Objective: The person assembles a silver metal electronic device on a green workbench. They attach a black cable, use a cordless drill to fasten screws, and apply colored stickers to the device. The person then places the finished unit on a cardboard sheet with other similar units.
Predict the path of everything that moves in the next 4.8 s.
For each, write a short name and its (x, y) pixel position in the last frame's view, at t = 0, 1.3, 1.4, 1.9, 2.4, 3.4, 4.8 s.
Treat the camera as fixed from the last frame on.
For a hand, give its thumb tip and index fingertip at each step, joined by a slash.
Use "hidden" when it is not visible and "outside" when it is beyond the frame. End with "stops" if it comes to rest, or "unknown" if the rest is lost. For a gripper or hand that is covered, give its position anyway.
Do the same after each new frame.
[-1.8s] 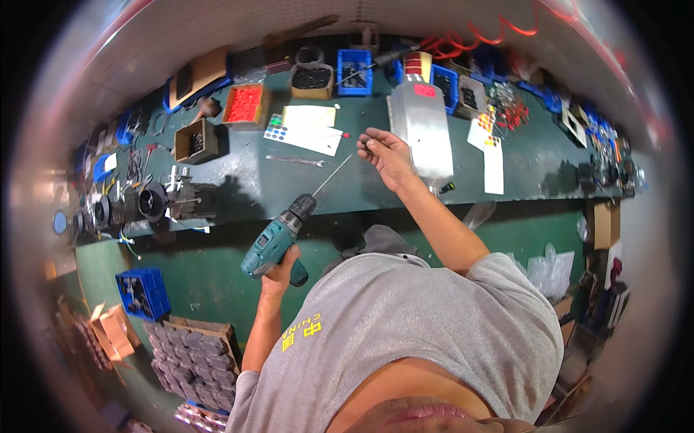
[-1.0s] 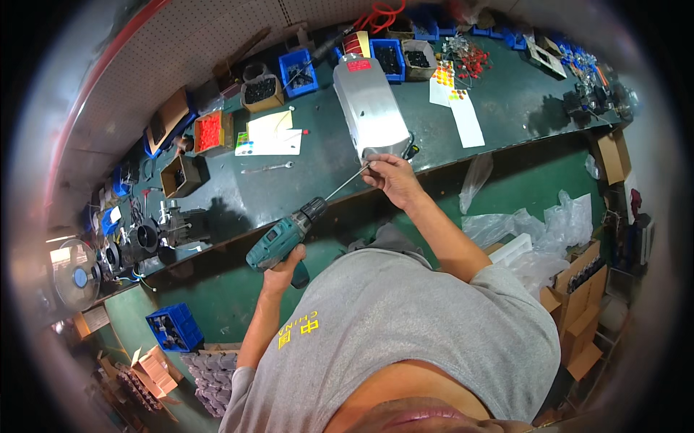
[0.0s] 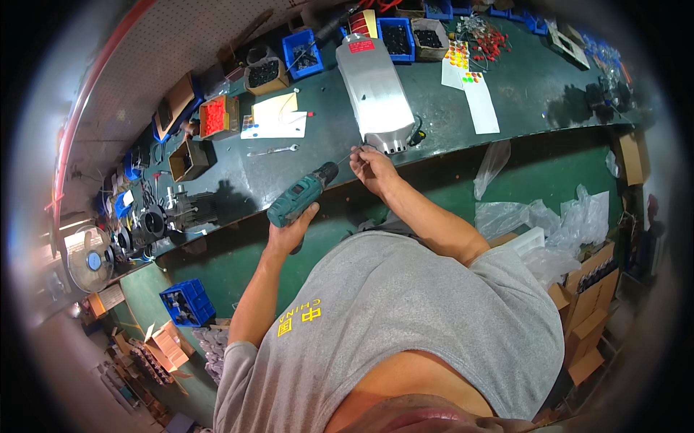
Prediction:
teal cordless drill: (298, 200) (334, 127) (333, 126) (346, 122) (346, 128) (342, 172) (333, 178)
left hand: (316, 207)/(311, 195) (341, 148)/(331, 132) (339, 149)/(330, 132) (347, 149)/(336, 136) (351, 151)/(337, 140) (361, 188)/(341, 188) (355, 186)/(338, 193)
right hand: (360, 153)/(357, 148) (387, 151)/(382, 152) (386, 151)/(381, 152) (390, 148)/(387, 152) (425, 131)/(427, 135) (425, 36)/(423, 34) (431, 39)/(431, 35)

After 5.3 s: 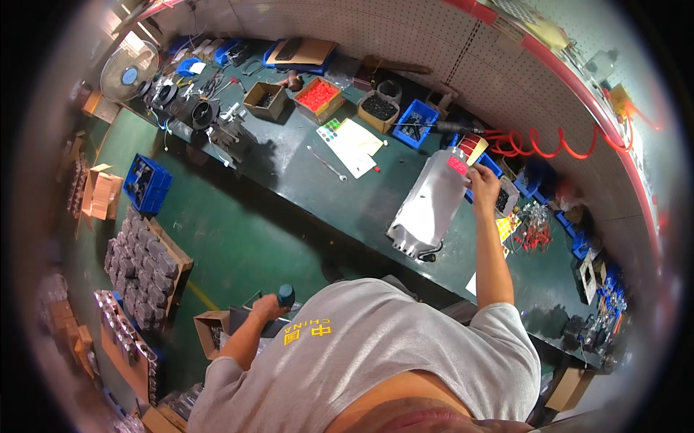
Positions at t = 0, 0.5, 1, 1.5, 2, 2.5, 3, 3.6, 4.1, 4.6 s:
teal cordless drill: (284, 297) (263, 321) (271, 339) (266, 313) (279, 322) (282, 333) (285, 333) (273, 281) (309, 284) (339, 265)
left hand: (288, 310)/(276, 305) (273, 331)/(262, 337) (286, 347)/(276, 355) (284, 322)/(278, 334) (292, 331)/(283, 342) (296, 340)/(291, 349) (300, 343)/(291, 352) (285, 292)/(279, 284) (319, 301)/(319, 289) (350, 289)/(349, 280)
right hand: (473, 169)/(472, 165) (394, 122)/(394, 119) (387, 123)/(385, 118) (383, 119)/(383, 116) (384, 118)/(383, 115) (384, 112)/(382, 113) (382, 108)/(383, 104) (398, 159)/(394, 159) (412, 263)/(411, 259) (437, 269)/(433, 264)

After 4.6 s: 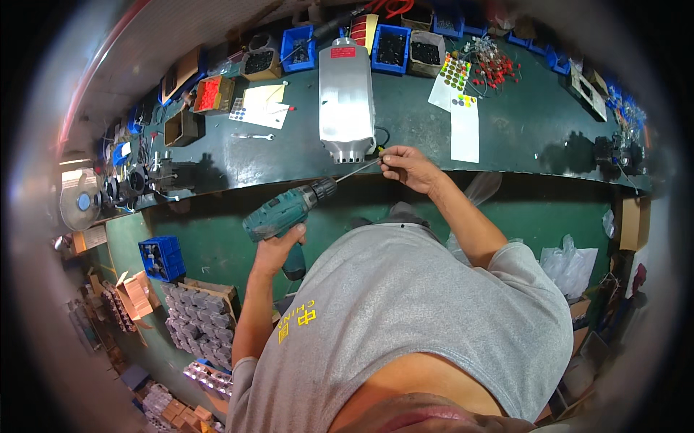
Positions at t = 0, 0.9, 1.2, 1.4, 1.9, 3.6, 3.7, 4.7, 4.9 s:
teal cordless drill: (280, 213) (361, 133) (362, 129) (364, 127) (360, 135) (215, 88) (215, 88) (235, 63) (243, 42)
left hand: (302, 229)/(301, 221) (342, 159)/(336, 146) (341, 155)/(335, 141) (342, 154)/(336, 141) (353, 169)/(337, 159) (244, 109)/(249, 107) (242, 109)/(247, 108) (256, 79)/(253, 89) (256, 62)/(259, 58)
right hand: (386, 157)/(381, 155) (379, 153)/(374, 150) (399, 151)/(392, 145) (406, 148)/(400, 143) (389, 114)/(381, 111) (336, 63)/(333, 62) (334, 65)/(332, 65) (385, 173)/(386, 176) (388, 176)/(388, 178)

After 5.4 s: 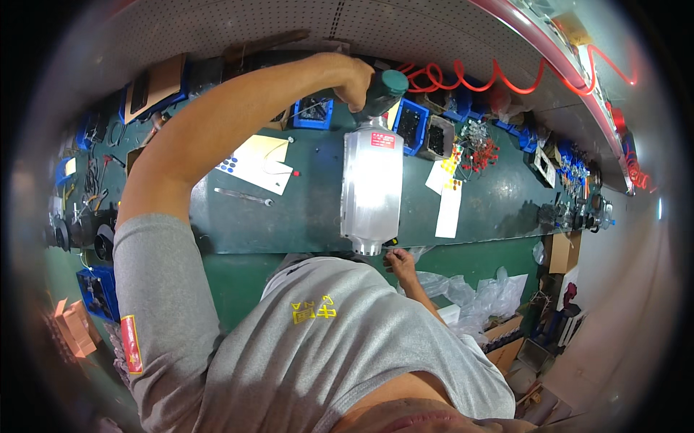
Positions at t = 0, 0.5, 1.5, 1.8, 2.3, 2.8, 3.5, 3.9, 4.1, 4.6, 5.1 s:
teal cordless drill: (383, 91) (382, 92) (287, 222) (279, 215) stops
silver metal device with black cable: (372, 186) (372, 186) (372, 186) (373, 185) (377, 197) (388, 212) (484, 216) (485, 230) stops
left hand: (351, 113)/(354, 96) (356, 118)/(352, 101) (278, 229)/(278, 209) (321, 241)/(323, 240) (326, 238)/(333, 238) (384, 226)/(361, 246) (490, 176)/(476, 162) (495, 188)/(494, 185) (495, 182)/(493, 177) stops
right hand: (388, 254)/(387, 255) (391, 256)/(390, 257) (412, 130)/(411, 125) (379, 113)/(373, 111) (415, 144)/(410, 142) (424, 173)/(411, 180) (477, 217)/(460, 224) (471, 226)/(466, 228) (481, 233)/(477, 229) (459, 246)/(456, 229) (458, 249)/(451, 238)

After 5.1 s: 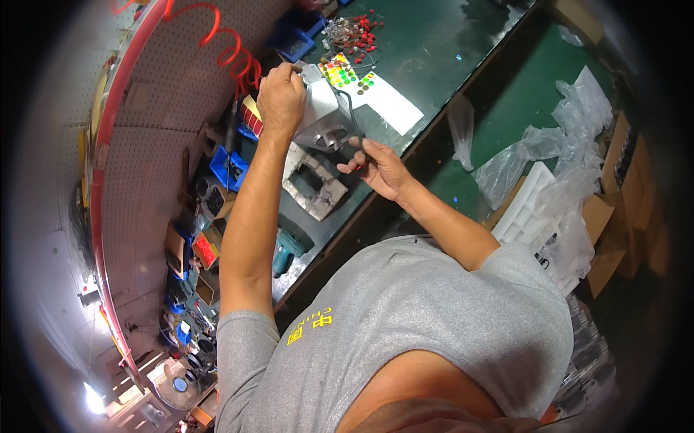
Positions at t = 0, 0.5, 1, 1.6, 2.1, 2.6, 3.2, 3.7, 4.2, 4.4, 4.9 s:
silver metal device with black cable: (321, 111) (320, 113) (323, 112) (329, 105) (336, 120) (327, 144) (325, 255) (324, 333) (316, 369) (322, 376) (324, 407)
left hand: (293, 74)/(297, 69) (296, 73)/(297, 70) (297, 73)/(299, 70) (298, 74)/(301, 70) (301, 124)/(278, 115) (290, 165)/(273, 164) (312, 335)/(308, 326) (344, 393)/(340, 385) (345, 420)/(340, 414) (351, 421)/(348, 416) outside
right hand: (367, 142)/(350, 141) (344, 152)/(347, 153) (336, 148)/(346, 149) (362, 136)/(372, 128) (357, 104)/(354, 113) (331, 109)/(330, 119) (298, 160)/(308, 165) (277, 296)/(280, 293) (271, 359)/(274, 355) (277, 374)/(280, 370) (287, 406)/(289, 405)

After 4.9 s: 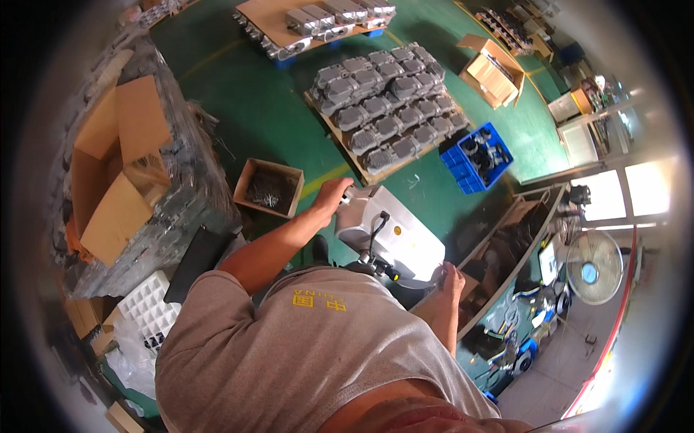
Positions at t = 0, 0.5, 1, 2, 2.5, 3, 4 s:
silver metal device with black cable: (391, 237) (384, 132) (334, 69) outside outside outside (274, 37)
left hand: (350, 181)/(354, 188) (337, 89)/(341, 96) (275, 73)/(290, 75) outside outside outside (263, 24)/(261, 28)
right hand: (448, 263)/(443, 266) (441, 152)/(437, 153) (384, 48)/(385, 47) outside (292, 5)/(294, 9) (280, 17)/(272, 19) (296, 45)/(293, 50)

